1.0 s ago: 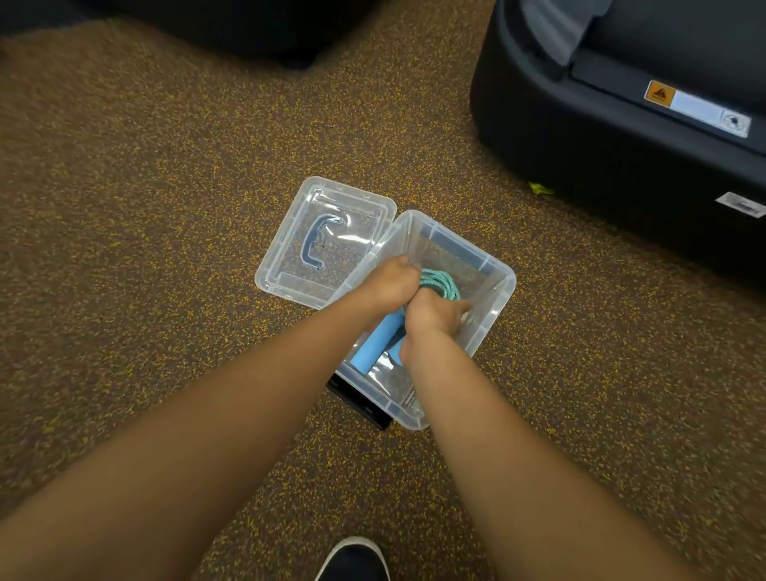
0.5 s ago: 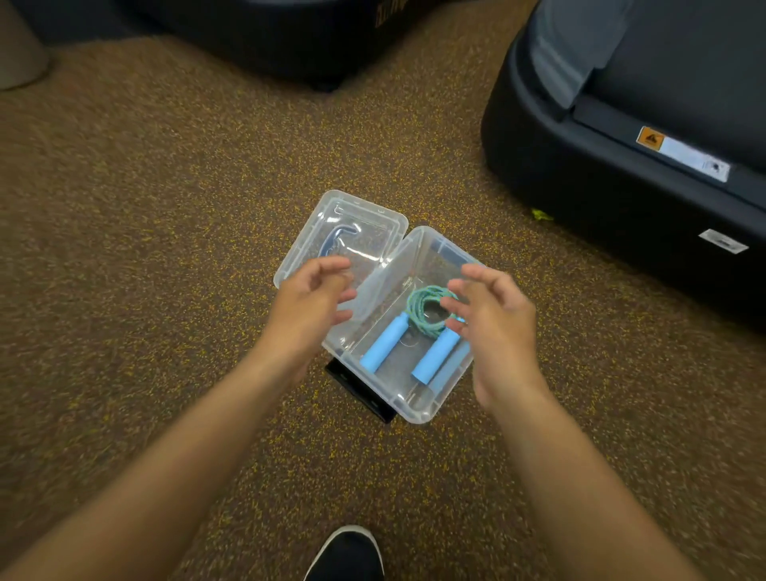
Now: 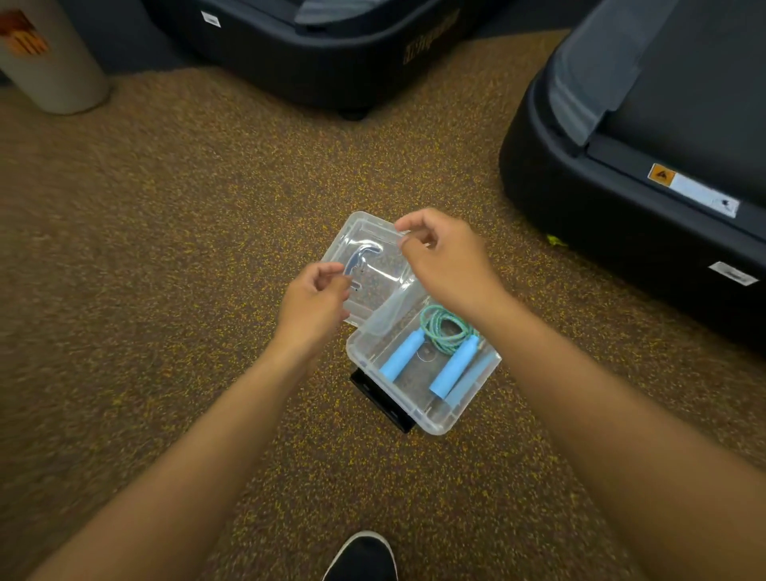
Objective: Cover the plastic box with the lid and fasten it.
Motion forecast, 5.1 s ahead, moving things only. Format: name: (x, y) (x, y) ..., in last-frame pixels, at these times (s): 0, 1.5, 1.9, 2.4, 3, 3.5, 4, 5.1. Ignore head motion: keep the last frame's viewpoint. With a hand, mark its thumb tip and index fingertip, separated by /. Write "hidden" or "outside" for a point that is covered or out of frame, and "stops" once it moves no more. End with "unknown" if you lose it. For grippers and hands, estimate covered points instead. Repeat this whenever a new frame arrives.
clear plastic lid with black handle: (369, 267) (364, 270) (351, 244) (351, 255) (366, 309) (426, 339) (433, 339) (436, 341)
left hand: (343, 274)/(346, 267) (315, 303)/(311, 294) (285, 273)/(292, 273) (310, 308)/(317, 306) (329, 350)/(306, 323) (375, 377)/(362, 374) (390, 376)/(367, 361) (436, 297)/(449, 269)
right hand: (406, 239)/(395, 231) (384, 244)/(399, 227) (396, 180)/(394, 198) (399, 167)/(398, 208) (426, 276)/(434, 258) (480, 274)/(481, 263) (491, 292)/(488, 271) (503, 298)/(521, 271)

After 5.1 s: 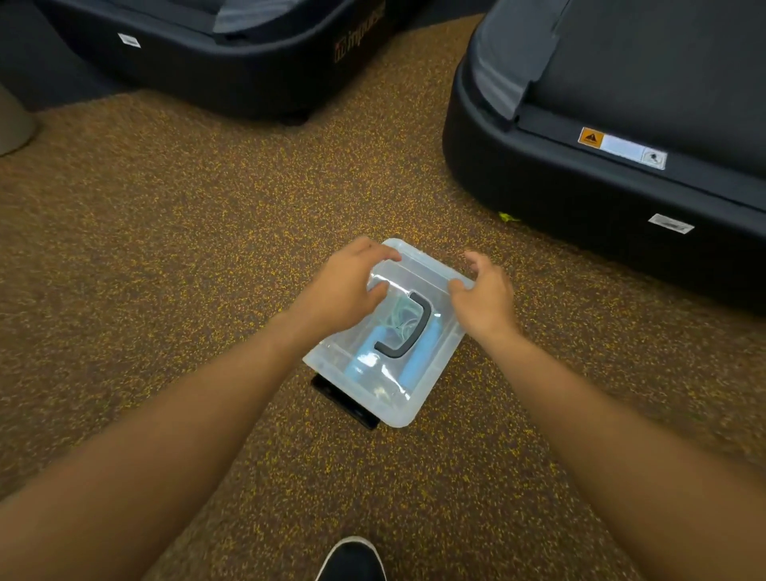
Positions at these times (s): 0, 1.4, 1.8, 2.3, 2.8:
left hand: (385, 287)/(395, 258) (410, 283)/(420, 241) (387, 297)/(396, 270) (314, 418)/(339, 363) (321, 391)/(329, 357)
right hand: (454, 279)/(470, 249) (450, 272)/(459, 265) (437, 291)/(447, 272) (344, 429)/(371, 384) (361, 421)/(381, 394)

